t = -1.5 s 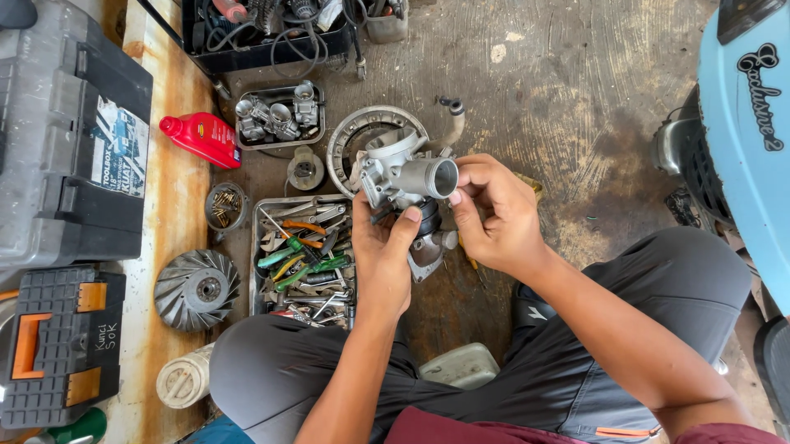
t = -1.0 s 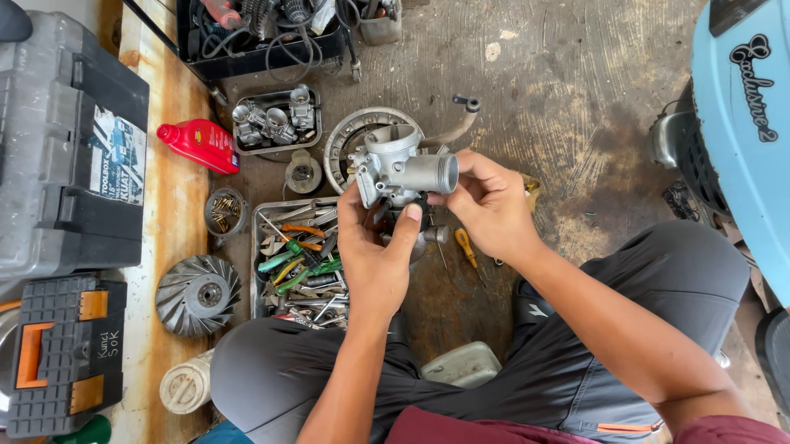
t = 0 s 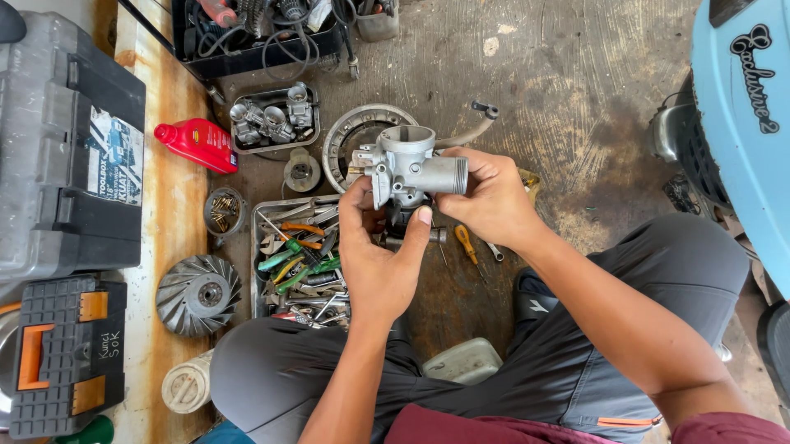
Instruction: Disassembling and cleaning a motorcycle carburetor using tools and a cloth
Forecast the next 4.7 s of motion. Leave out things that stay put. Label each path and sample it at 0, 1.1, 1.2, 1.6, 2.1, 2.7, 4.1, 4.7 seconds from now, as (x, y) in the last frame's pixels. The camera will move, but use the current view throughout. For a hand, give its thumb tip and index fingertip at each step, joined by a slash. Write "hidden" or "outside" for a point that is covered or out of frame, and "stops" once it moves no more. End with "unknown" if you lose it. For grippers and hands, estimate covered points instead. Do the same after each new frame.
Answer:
left hand: (429, 215)/(377, 180) (429, 217)/(377, 180) (430, 219)/(378, 180) (433, 221)/(381, 179) (432, 221)/(380, 182) (431, 218)/(379, 181) (425, 213)/(374, 170) (417, 213)/(363, 169)
right hand: (444, 198)/(435, 182) (446, 204)/(437, 184) (446, 206)/(438, 185) (447, 207)/(443, 187) (446, 203)/(443, 185) (446, 203)/(438, 184) (416, 193)/(416, 179) (415, 190)/(417, 171)

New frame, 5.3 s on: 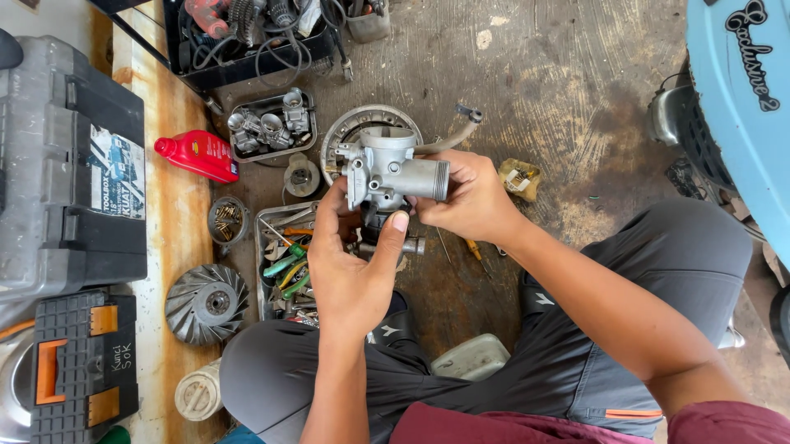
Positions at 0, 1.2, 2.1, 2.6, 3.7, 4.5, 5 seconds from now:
silver carburetor with intake pipe and hose: (388, 175) (389, 173) (421, 185) (374, 165) (367, 187) (372, 194) (378, 194)
small metal carburetor valve piece: hidden hidden hidden (434, 194) (451, 175) (457, 197) (445, 200)
left hand: (399, 221)/(354, 183) (406, 219)/(358, 181) (414, 235)/(392, 180) (387, 212)/(345, 173) (375, 216)/(327, 197) (374, 224)/(343, 203) (383, 229)/(349, 205)
right hand: (419, 198)/(415, 183) (420, 193)/(419, 177) (425, 169)/(406, 159) (447, 150)/(414, 171) (457, 152)/(436, 156) (465, 179)/(444, 186) (458, 186)/(438, 187)

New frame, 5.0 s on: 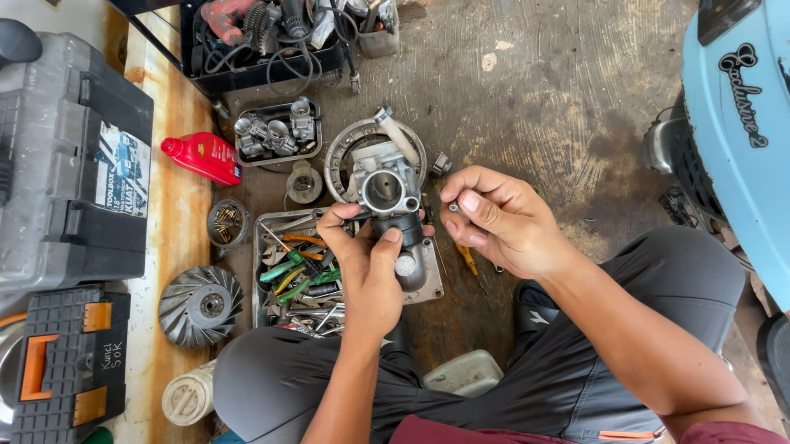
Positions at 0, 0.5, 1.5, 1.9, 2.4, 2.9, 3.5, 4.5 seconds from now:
small metal carburetor valve piece: (453, 207) (450, 207) (453, 214) (455, 211) (444, 225) (454, 220) (455, 208) (448, 211)
left hand: (391, 232)/(359, 207) (394, 235)/(364, 209) (401, 240)/(361, 205) (401, 240)/(361, 204) (402, 243)/(361, 206) (408, 246)/(359, 203) (407, 244)/(355, 206) (400, 249)/(362, 190)
right hand: (466, 195)/(447, 195) (449, 211)/(435, 198) (455, 213)/(451, 207) (455, 216)/(450, 204) (448, 225)/(451, 222) (453, 219)/(468, 223) (453, 207)/(466, 204) (438, 220)/(444, 199)

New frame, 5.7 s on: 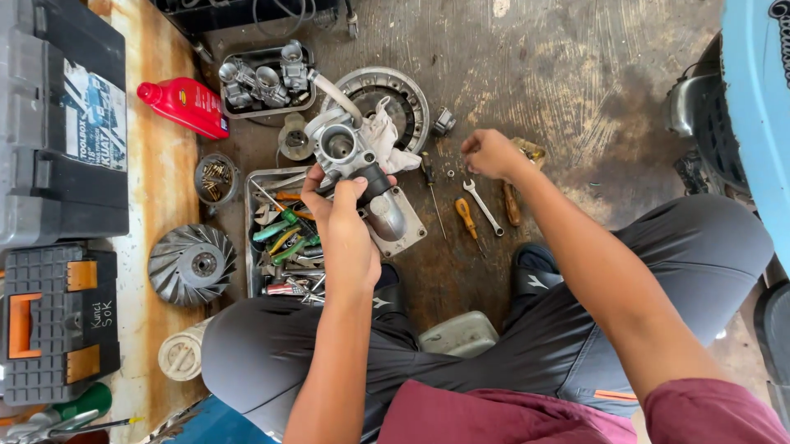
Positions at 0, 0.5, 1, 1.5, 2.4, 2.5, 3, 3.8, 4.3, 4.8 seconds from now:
silver carburetor with intake pipe and hose: (353, 165) (376, 157) (389, 155) (372, 155) (354, 165) (354, 165) (351, 168) (341, 177) (343, 181) (347, 177)
left hand: (357, 180)/(321, 165) (379, 174)/(344, 159) (394, 173)/(356, 153) (380, 174)/(344, 156) (360, 183)/(327, 164) (361, 182)/(328, 163) (358, 186)/(327, 169) (346, 196)/(320, 181) (347, 199)/(319, 179) (353, 197)/(315, 167)
right hand: (470, 160)/(465, 152) (519, 156)/(520, 153) (541, 154)/(542, 151) (472, 165)/(474, 160) (482, 154)/(490, 152) (482, 156)/(488, 155) (483, 163)/(484, 162) (477, 163)/(484, 161) (474, 164)/(480, 160) (421, 106)/(421, 104)

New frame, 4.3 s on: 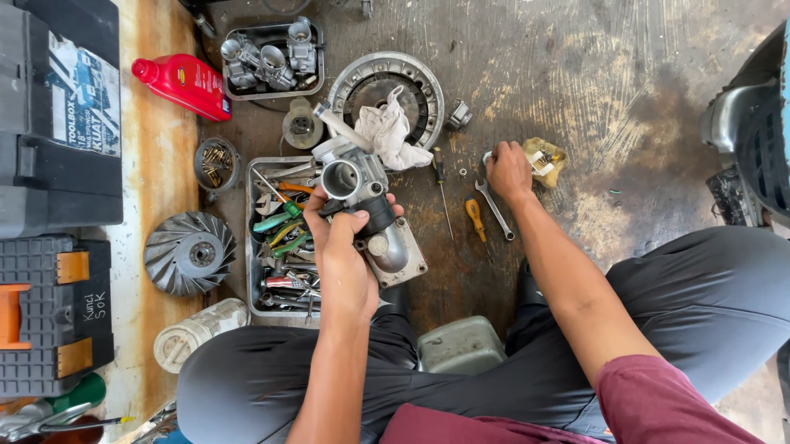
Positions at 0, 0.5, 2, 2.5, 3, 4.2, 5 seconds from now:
silver carburetor with intake pipe and hose: (357, 190) (363, 189) (378, 219) (374, 199) (397, 243) (313, 189) (368, 193)
white cleaning cloth: (390, 133) (390, 133) (454, 173) (468, 187) (468, 168) (373, 165) (464, 145)
left hand: (360, 213)/(330, 186) (368, 214)/(327, 175) (389, 279)/(330, 194) (377, 236)/(356, 157) (425, 284)/(420, 200) (258, 159)/(312, 167) (424, 200)/(380, 160)
right hand: (490, 160)/(498, 157) (442, 99)/(442, 97) (446, 140)/(439, 112) (467, 211)/(445, 100) (482, 149)/(439, 108) (415, 250)/(418, 200) (490, 115)/(509, 72)

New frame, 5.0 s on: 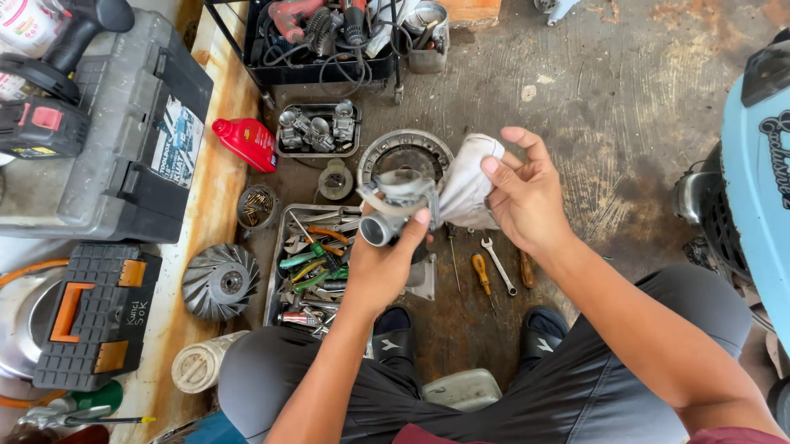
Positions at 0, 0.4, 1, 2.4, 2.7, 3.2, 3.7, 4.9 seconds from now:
silver carburetor with intake pipe and hose: (399, 207) (421, 219) (426, 233) (434, 219) (430, 221) (435, 227) (439, 225) (434, 217)
white cleaning cloth: (470, 183) (484, 205) (468, 271) (464, 252) (464, 227) (453, 260) (467, 250) (453, 256)
left hand: (439, 209)/(408, 189) (438, 246)/(417, 168) (412, 267)/(428, 197) (413, 246)/(412, 181) (408, 246)/(406, 182) (404, 241)/(414, 185) (413, 236)/(423, 187) (416, 235)/(418, 179)
right hand: (490, 163)/(503, 136) (499, 186)/(497, 177) (470, 244)/(458, 236) (476, 224)/(456, 210) (461, 222)/(443, 213) (460, 233)/(439, 238) (461, 239)/(443, 244) (464, 219)/(451, 216)

